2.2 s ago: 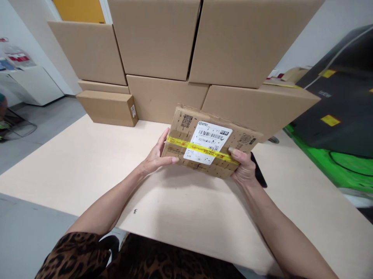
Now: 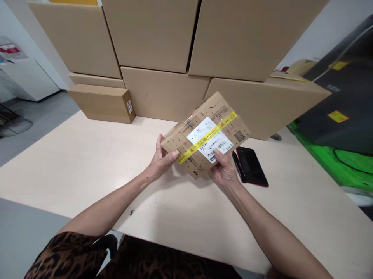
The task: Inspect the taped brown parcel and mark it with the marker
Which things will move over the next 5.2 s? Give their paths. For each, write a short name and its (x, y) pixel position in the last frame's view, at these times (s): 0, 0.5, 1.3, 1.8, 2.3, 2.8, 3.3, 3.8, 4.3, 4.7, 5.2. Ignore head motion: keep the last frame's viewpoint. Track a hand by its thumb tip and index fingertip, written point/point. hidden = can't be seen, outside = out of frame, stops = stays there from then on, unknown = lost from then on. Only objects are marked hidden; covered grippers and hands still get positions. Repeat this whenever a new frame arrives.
brown parcel with yellow tape: (206, 136) (204, 139) (196, 144) (196, 135) (197, 141) (200, 142) (194, 143) (199, 136) (195, 144) (198, 144) (203, 152)
left hand: (175, 154)/(161, 131) (179, 169)/(167, 124) (166, 148)/(171, 131) (167, 145)/(165, 124) (175, 159)/(166, 125) (174, 164)/(164, 127) (166, 137)/(168, 131) (176, 156)/(169, 125) (155, 131)/(167, 126) (159, 138)/(166, 127) (173, 181)/(159, 123)
right hand: (214, 149)/(216, 138) (243, 138)/(229, 138) (236, 136)/(226, 144) (231, 141)/(227, 138) (229, 140)/(226, 139) (242, 137)/(229, 135) (241, 136)/(226, 139) (240, 137)/(230, 136) (232, 139)/(228, 138) (234, 140)/(230, 136) (231, 143)/(227, 141)

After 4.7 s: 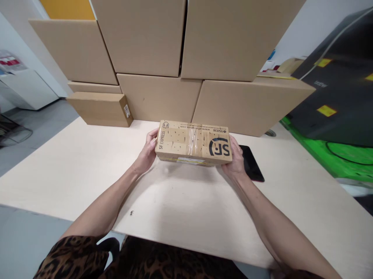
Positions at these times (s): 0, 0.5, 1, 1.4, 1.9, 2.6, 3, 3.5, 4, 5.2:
brown parcel with yellow tape: (194, 143) (199, 151) (196, 149) (187, 142) (187, 142) (194, 143) (197, 143) (194, 143) stops
black marker: hidden hidden hidden (234, 162) (230, 155) (271, 132) (281, 135) (289, 134) (261, 139) (226, 180)
left hand: (155, 140)/(162, 129) (170, 179)/(155, 125) (179, 172)/(158, 126) (176, 166)/(153, 122) (176, 164)/(153, 121) (178, 169)/(158, 124) stops
right hand: (228, 138)/(224, 134) (225, 141)/(222, 140) (223, 139)/(221, 135) (238, 139)/(236, 140) (227, 160)/(222, 152) (258, 135)/(263, 128) (272, 122)/(256, 124) (240, 125)/(243, 132) (223, 135)/(226, 143) (224, 173)/(215, 177)

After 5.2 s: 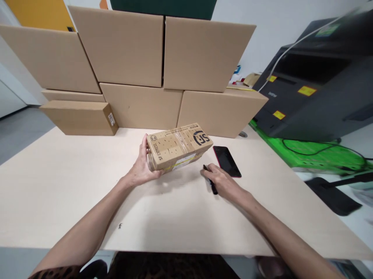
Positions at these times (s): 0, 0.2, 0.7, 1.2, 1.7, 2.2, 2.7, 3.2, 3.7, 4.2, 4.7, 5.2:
brown parcel with yellow tape: (178, 147) (178, 148) (181, 151) (180, 151) (178, 150) (178, 151) (174, 153) (175, 153) (185, 151) stops
smartphone with red edges: (227, 161) (227, 161) (227, 161) (225, 161) (229, 156) (213, 162) (194, 165) (200, 163) (235, 150) (231, 160) stops
right hand: (209, 175)/(202, 179) (208, 173)/(198, 173) (215, 161)/(232, 151) (223, 158)/(231, 156) (233, 157)/(239, 150) (219, 162)/(224, 151) (202, 162)/(205, 152) (207, 159)/(212, 151) (236, 147)/(245, 149) (231, 156)/(237, 157) (231, 159)/(236, 158) (231, 161)/(236, 157)

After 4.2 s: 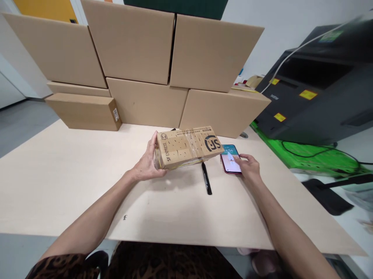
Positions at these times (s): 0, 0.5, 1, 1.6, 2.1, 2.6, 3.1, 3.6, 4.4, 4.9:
brown parcel with yellow tape: (188, 147) (188, 147) (187, 147) (182, 149) (184, 151) (184, 142) (193, 146) (183, 137) (178, 140) (180, 145)
left hand: (168, 172)/(156, 130) (169, 173)/(155, 129) (170, 172)/(156, 129) (158, 154)/(155, 128) (163, 155)/(156, 134) (152, 148)/(156, 133) (145, 146)/(161, 143) (158, 150)/(148, 131) (144, 139)/(149, 148) (157, 149)/(154, 135)
right hand: (231, 155)/(237, 156) (232, 158)/(237, 157) (231, 159)/(236, 156) (199, 152)/(196, 140) (207, 154)/(201, 140) (217, 145)/(196, 144) (229, 142)/(207, 138) (218, 142)/(201, 143) (215, 152)/(206, 141) (220, 152)/(216, 138)

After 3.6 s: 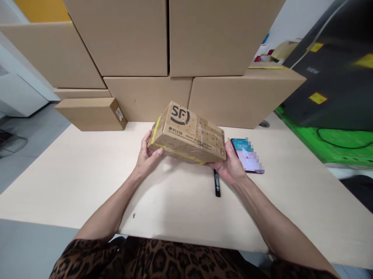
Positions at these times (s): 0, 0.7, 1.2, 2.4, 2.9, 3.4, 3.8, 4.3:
brown parcel with yellow tape: (188, 135) (182, 139) (184, 144) (192, 139) (190, 139) (189, 139) (191, 136) (196, 135)
left hand: (161, 150)/(151, 130) (146, 141)/(153, 147) (160, 151)/(157, 134) (157, 150)/(166, 142) (155, 148)/(168, 147) (153, 142)/(169, 152) (153, 139)/(170, 151) (155, 145)/(167, 147)
right hand: (227, 138)/(208, 139) (224, 151)/(214, 137) (229, 152)/(226, 135) (225, 149)/(218, 136) (219, 143)/(207, 140) unknown

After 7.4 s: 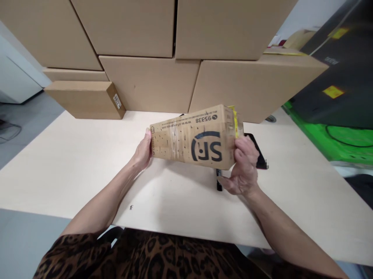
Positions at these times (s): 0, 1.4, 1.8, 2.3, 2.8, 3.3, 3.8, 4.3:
brown parcel with yellow tape: (198, 138) (199, 121) (195, 127) (186, 122) (187, 141) (199, 139) (207, 130) (198, 124)
left hand: (147, 125)/(164, 132) (161, 143)/(165, 124) (171, 161)/(169, 126) (169, 151)/(158, 118) (150, 126)/(157, 120) (158, 126)/(157, 129) (166, 133)/(173, 143) (166, 134)/(164, 159)
right hand: (211, 170)/(221, 140) (246, 140)/(240, 130) (242, 138)/(236, 130) (230, 137)/(223, 134) (231, 136)/(215, 135) (240, 140)/(235, 135) (248, 140)/(234, 137) (229, 139)/(216, 136)

